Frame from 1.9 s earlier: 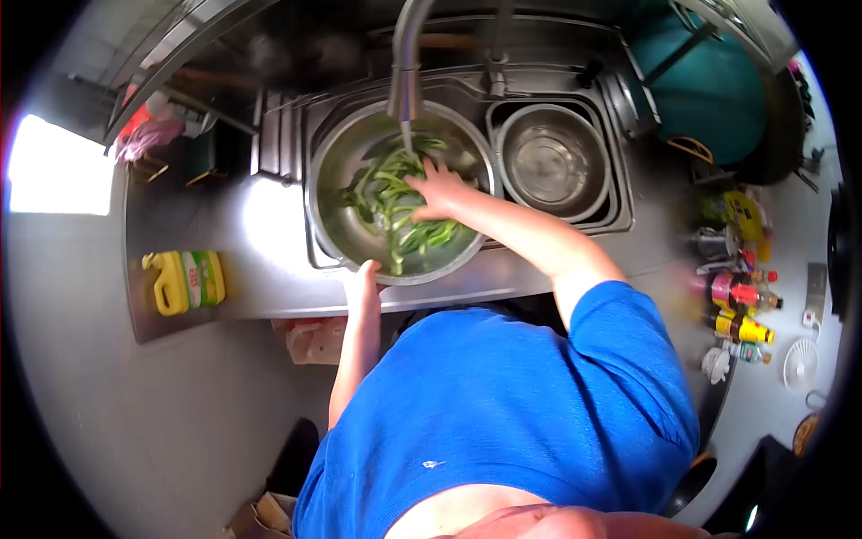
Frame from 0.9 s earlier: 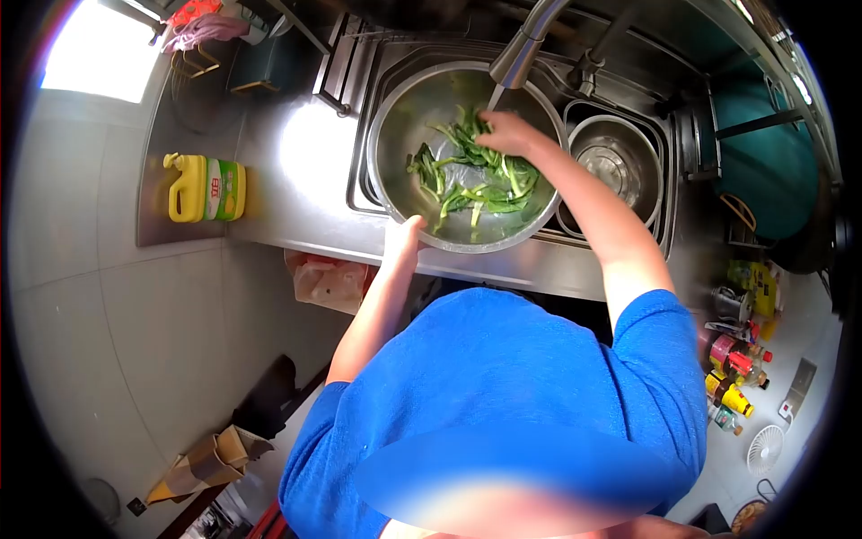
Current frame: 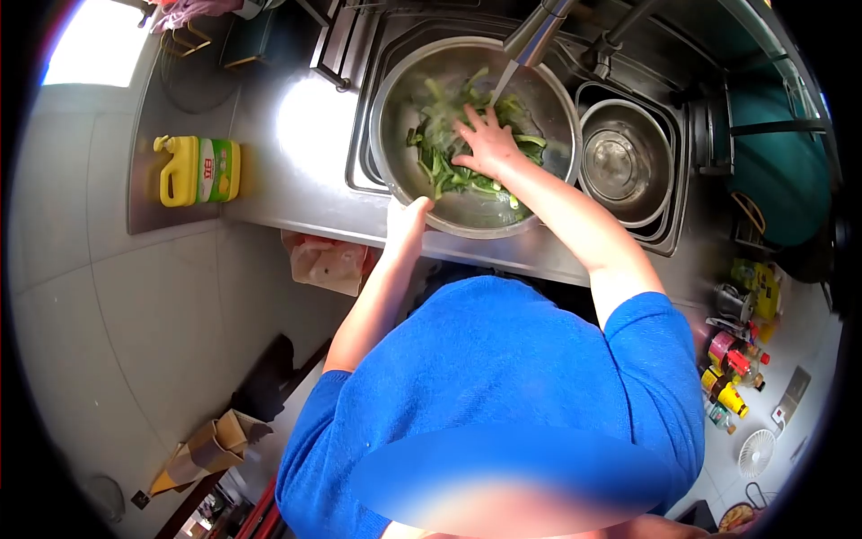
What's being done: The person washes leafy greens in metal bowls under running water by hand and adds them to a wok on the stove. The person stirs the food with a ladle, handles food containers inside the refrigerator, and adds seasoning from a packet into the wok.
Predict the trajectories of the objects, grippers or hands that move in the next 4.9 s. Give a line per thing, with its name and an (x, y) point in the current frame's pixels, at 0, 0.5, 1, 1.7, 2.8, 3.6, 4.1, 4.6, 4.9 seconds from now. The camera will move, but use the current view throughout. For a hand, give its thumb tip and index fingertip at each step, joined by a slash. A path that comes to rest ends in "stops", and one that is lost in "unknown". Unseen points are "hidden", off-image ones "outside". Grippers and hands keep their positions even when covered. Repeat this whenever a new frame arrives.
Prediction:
leafy greens: (465, 151) (480, 148) (474, 147) (485, 137) (469, 146) (477, 150) (498, 146) (497, 159) (512, 161)
right hand: (466, 153)/(460, 114) (503, 121)/(497, 100) (489, 126)/(490, 97) (509, 178)/(488, 148) (498, 176)/(482, 143) (484, 118)/(480, 98) (627, 150)/(624, 128) (497, 104)/(504, 84) (457, 170)/(449, 151)

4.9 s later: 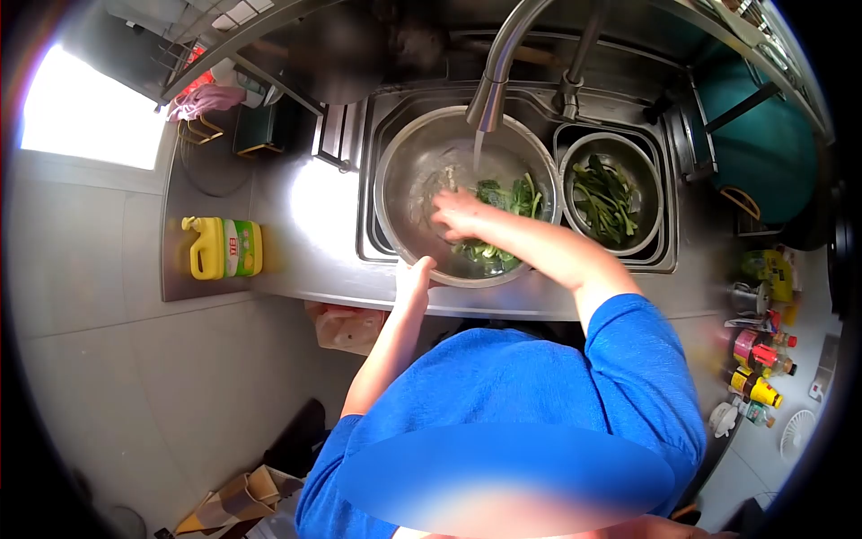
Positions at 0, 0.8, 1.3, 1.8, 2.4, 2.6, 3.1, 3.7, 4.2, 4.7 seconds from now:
large steel bowl: (467, 195) (467, 196) (464, 197) (462, 198) (465, 197) (461, 197) (463, 198) (463, 196) (449, 185) (439, 171)
leafy greens: (502, 216) (501, 204) (603, 203) stops
left hand: (432, 261)/(429, 246) (430, 259)/(428, 244) (430, 258)/(428, 243) (430, 261)/(426, 246) (430, 260)/(426, 245) (427, 259)/(426, 244) (430, 258)/(428, 244) (433, 262)/(426, 241) (411, 239)/(399, 217) (402, 222)/(378, 192)
right hand: (453, 232)/(444, 216) (512, 205)/(503, 186) (590, 126)/(592, 119) (485, 161)/(482, 142) (459, 214)/(458, 204) (491, 251)/(494, 239) (569, 189)/(575, 184) (454, 201)/(446, 194) (577, 163)/(575, 155) (631, 210)/(629, 201)

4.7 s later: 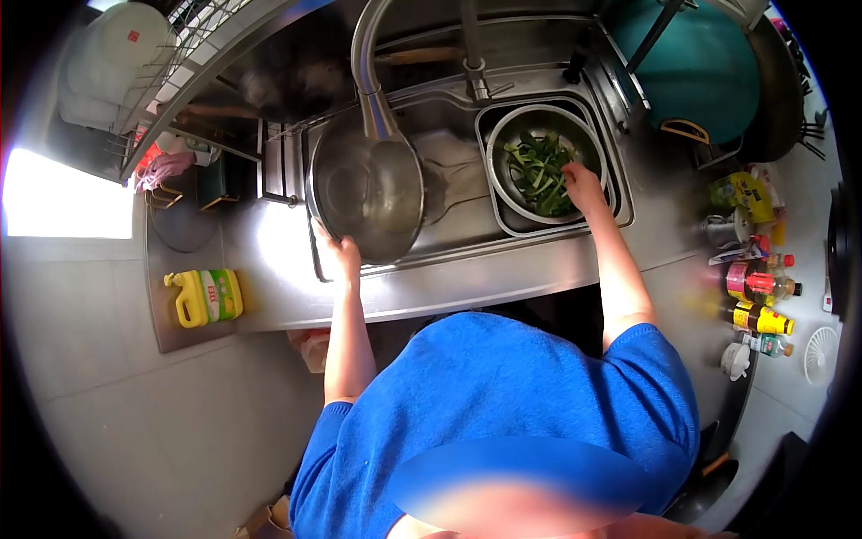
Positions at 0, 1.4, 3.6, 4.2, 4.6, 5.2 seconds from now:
large steel bowl: (366, 186) (357, 243) hidden hidden hidden hidden
smaller steel bowl: (545, 163) (564, 165) (536, 162) (585, 203) (646, 329) (661, 355)
leafy greens: (540, 172) (540, 172) (557, 175) (605, 245) (656, 378) (669, 404)
steel ladle with wooden handle: hidden hidden hidden (646, 530) (646, 530) outside
left hand: (343, 240)/(317, 218) (333, 320)/(332, 314) (517, 197)/(519, 197) (546, 243)/(548, 241) (624, 351)/(621, 349) (644, 385)/(639, 383)
right hand: (569, 174)/(565, 166) (559, 191)/(554, 158) (803, 170)/(808, 159) (593, 433)/(596, 430) (617, 538)/outside outside

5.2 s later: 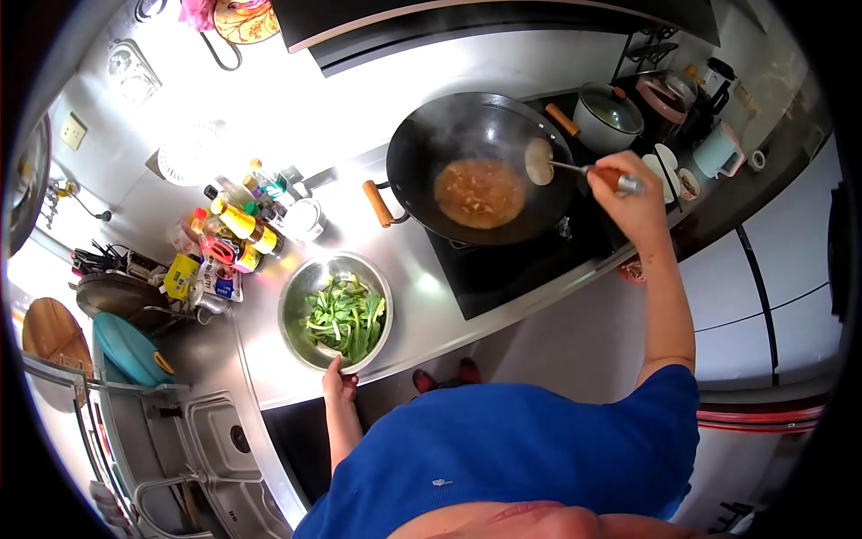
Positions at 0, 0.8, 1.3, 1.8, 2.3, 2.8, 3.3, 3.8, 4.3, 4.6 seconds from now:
smaller steel bowl: (335, 313) (342, 305) (344, 305) (338, 304) (336, 309) (336, 310) (337, 309) (337, 308) (337, 308) (354, 314)
steel ladle with wooden handle: (585, 170) (511, 237) (537, 203) (562, 204) (540, 222) (565, 194) (552, 210) (529, 226) (572, 195) (530, 222)
left hand: (336, 355)/(341, 355) (335, 350)/(343, 352) (335, 350)/(341, 351) (337, 349)/(342, 348) (344, 355)/(349, 353) (343, 355)/(350, 352) (343, 354)/(350, 352) (343, 354)/(350, 351) (344, 354)/(351, 351) (353, 362)/(355, 358)
right hand: (597, 176)/(603, 169) (545, 271)/(540, 262) (551, 235)/(549, 221) (598, 201)/(596, 200) (578, 248)/(577, 237) (584, 227)/(586, 216) (589, 213)/(586, 209) (560, 252)/(561, 242) (587, 237)/(590, 228) (559, 263)/(559, 242)

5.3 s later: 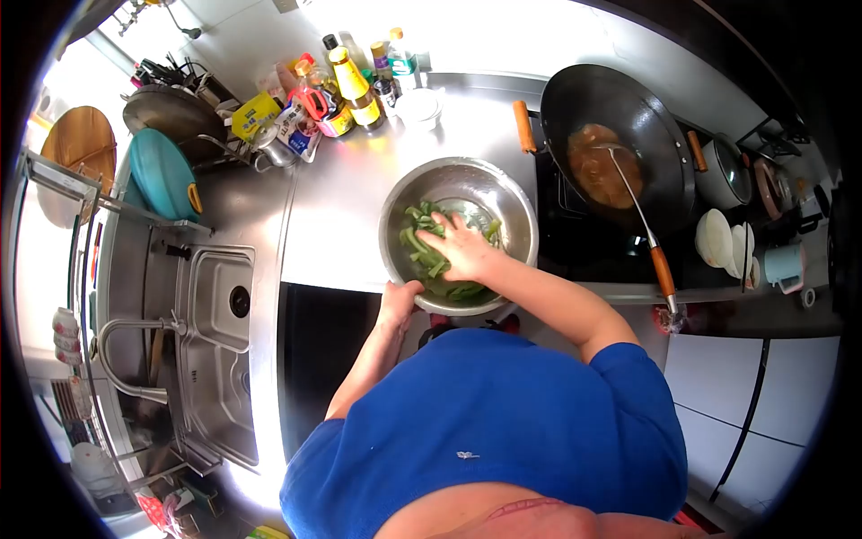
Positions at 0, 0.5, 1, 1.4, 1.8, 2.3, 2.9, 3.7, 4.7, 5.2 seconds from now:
smaller steel bowl: (458, 236) (465, 229) (481, 224) (464, 225) (466, 227) (460, 224) (463, 218) (437, 222) (204, 380) (192, 389)
leafy greens: (438, 247) (457, 237) (590, 135) (590, 153) (589, 165) (589, 165) (585, 157) (594, 167) stops
left hand: (421, 283)/(421, 273) (427, 278)/(430, 269) (442, 272)/(446, 267) (434, 275)/(435, 266) (431, 274)/(433, 263) (420, 273)/(422, 263) (423, 266)/(425, 253) (401, 271)/(404, 260) (226, 408)/(219, 409) (216, 422)/(190, 419)
right hand: (450, 273)/(423, 233) (465, 229)/(446, 217) (587, 131)/(580, 109) (570, 156)/(564, 145) (464, 276)/(440, 251) (425, 242)/(415, 232) (577, 152)/(576, 130) (492, 197)/(490, 187) (474, 289)/(474, 285) (368, 317)/(368, 312)

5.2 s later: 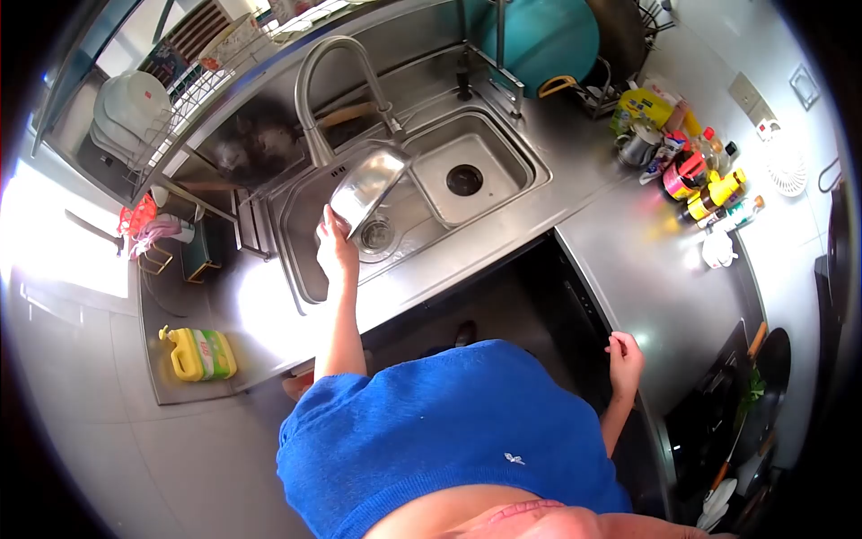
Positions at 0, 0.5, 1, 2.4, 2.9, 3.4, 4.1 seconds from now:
smaller steel bowl: (365, 189) (402, 179) (468, 161) hidden hidden hidden hidden
steel ladle with wooden handle: (733, 451) (733, 451) (733, 451) (733, 451) (733, 451) (733, 451) (752, 470)
left hand: (342, 238)/(324, 207) (351, 214)/(340, 185) (432, 201)/(437, 201) unknown
right hand: (614, 338)/(614, 335) (577, 314)/(578, 310) (577, 314)/(594, 292) unknown

